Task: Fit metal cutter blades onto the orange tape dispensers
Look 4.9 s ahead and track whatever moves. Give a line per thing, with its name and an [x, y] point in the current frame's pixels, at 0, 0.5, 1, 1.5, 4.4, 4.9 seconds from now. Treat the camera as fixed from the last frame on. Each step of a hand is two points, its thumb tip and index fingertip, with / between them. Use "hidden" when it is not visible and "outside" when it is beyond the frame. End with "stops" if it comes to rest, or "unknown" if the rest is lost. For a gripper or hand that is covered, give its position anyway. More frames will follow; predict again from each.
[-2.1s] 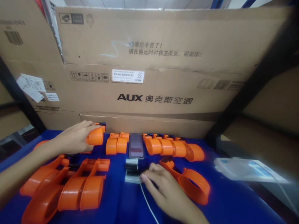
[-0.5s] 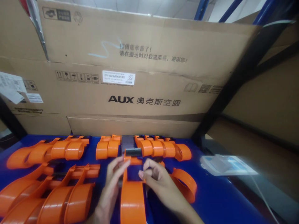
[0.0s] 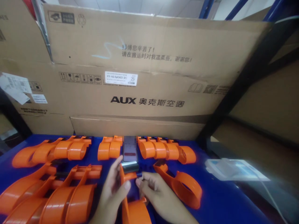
orange tape dispenser: [134, 205] [126, 203] [131, 208] [132, 209] hidden [114, 213]
left hand: [128, 179]/[123, 156] [127, 169]/[127, 161] [131, 172]/[132, 161] [131, 173]/[131, 161] unknown
right hand: [134, 177]/[139, 190] [136, 176]/[140, 187] [141, 183]/[141, 191] [142, 179]/[141, 193] [137, 205]/[132, 194] [138, 206]/[132, 194]

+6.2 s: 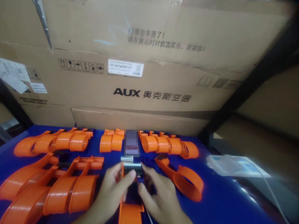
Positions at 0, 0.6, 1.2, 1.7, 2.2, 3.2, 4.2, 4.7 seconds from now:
orange tape dispenser: [130, 207] [125, 207] [131, 207] [127, 206] [128, 209] [125, 207] [119, 195] [118, 194]
black plastic cover plate: [133, 170] [131, 169] [129, 167] [127, 167] [132, 171] [130, 169] [145, 159] [129, 172]
metal cutter blade: hidden hidden hidden hidden hidden [128, 164] [129, 151] [129, 151]
left hand: [135, 169]/[135, 173] [131, 164]/[133, 171] [135, 169]/[135, 161] [135, 167]/[134, 163] [133, 169]/[134, 168] [131, 165]/[133, 166] [125, 158]/[127, 164] unknown
right hand: [143, 179]/[139, 165] [140, 178]/[137, 163] [143, 178]/[136, 163] [141, 180]/[135, 161] [142, 181]/[139, 170] [149, 162]/[146, 157] [149, 162]/[146, 153] [137, 177]/[131, 172]

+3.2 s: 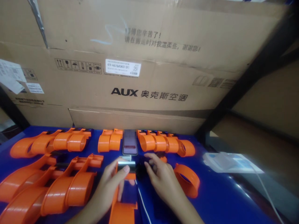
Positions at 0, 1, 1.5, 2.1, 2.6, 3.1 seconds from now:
orange tape dispenser: [123, 205] [117, 193] [116, 193] [116, 193] [131, 203] [130, 204]
black plastic cover plate: [128, 168] [142, 158] [127, 171] hidden hidden hidden
metal cutter blade: [126, 163] [127, 150] [127, 150] [127, 150] [137, 163] [137, 163]
left hand: [129, 165]/[131, 165] [123, 157]/[125, 163] unknown
right hand: [147, 161]/[143, 156] [146, 161]/[143, 152] [135, 176]/[129, 171] [140, 167]/[137, 162] [143, 164]/[142, 165] [142, 165]/[142, 166]

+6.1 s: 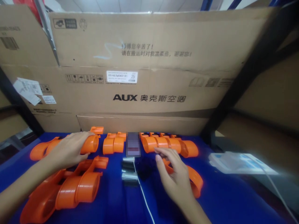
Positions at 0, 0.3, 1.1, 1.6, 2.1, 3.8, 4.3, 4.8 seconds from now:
orange tape dispenser: [91, 142] [96, 146] stops
orange tape dispenser: [149, 144] [149, 144] [152, 145] [145, 136] [150, 188] [130, 189] [132, 190] [133, 192]
black plastic cover plate: hidden hidden hidden [143, 122] [148, 149] [129, 150] [130, 154] [132, 157]
metal cutter blade: hidden hidden hidden hidden hidden [130, 145] [131, 149] [132, 152]
small blue plastic clip: hidden hidden hidden hidden [154, 158] [142, 164] hidden hidden
left hand: [87, 148]/[95, 135] [94, 153]/[101, 138] [147, 154]/[154, 134] [138, 148]/[149, 127] [139, 209]/[154, 188] [127, 154]/[131, 149] unknown
right hand: [158, 155]/[156, 150] [170, 155]/[166, 150] [180, 155]/[175, 149] [173, 153]/[171, 147] [149, 158]/[145, 149] [139, 164]/[140, 165] [137, 173]/[137, 178] [143, 166]/[140, 162]

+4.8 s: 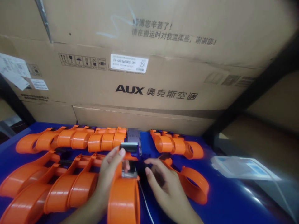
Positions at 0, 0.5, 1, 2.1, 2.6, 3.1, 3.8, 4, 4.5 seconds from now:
orange tape dispenser: [136, 199] [138, 200] [137, 202] [137, 201] [139, 202] [134, 202] [130, 195] [131, 196] [133, 199]
black plastic cover plate: [135, 158] [137, 162] [137, 164] [135, 163] [138, 165] [138, 167] [130, 157] [130, 157] [136, 162]
metal cutter blade: [136, 153] [137, 157] [137, 158] hidden [138, 159] [138, 161] [129, 152] [129, 152] [134, 157]
small blue plastic clip: hidden hidden [146, 173] hidden [147, 173] [153, 172] hidden hidden hidden
right hand: [147, 168]/[143, 164] [148, 173]/[147, 155] [148, 174]/[144, 160] [148, 174]/[143, 161] [150, 173]/[147, 164] [158, 170]/[154, 167] [153, 162]/[150, 155] [147, 164]/[143, 155] [149, 165]/[145, 155]

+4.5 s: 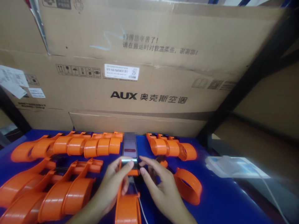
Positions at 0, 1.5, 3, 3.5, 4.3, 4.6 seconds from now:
orange tape dispenser: [127, 202] [115, 194] [114, 198] [117, 197] [122, 196] [126, 181]
black plastic cover plate: [130, 165] [136, 179] hidden hidden hidden hidden
metal cutter blade: [129, 160] [122, 149] [155, 157] [129, 179] hidden hidden
left hand: [133, 161]/[134, 163] [118, 155]/[117, 159] [119, 162]/[122, 156] unknown
right hand: [143, 168]/[139, 158] [141, 172]/[137, 171] [161, 157]/[160, 160] [135, 176]/[132, 182] [143, 171]/[137, 167] outside/[135, 172]

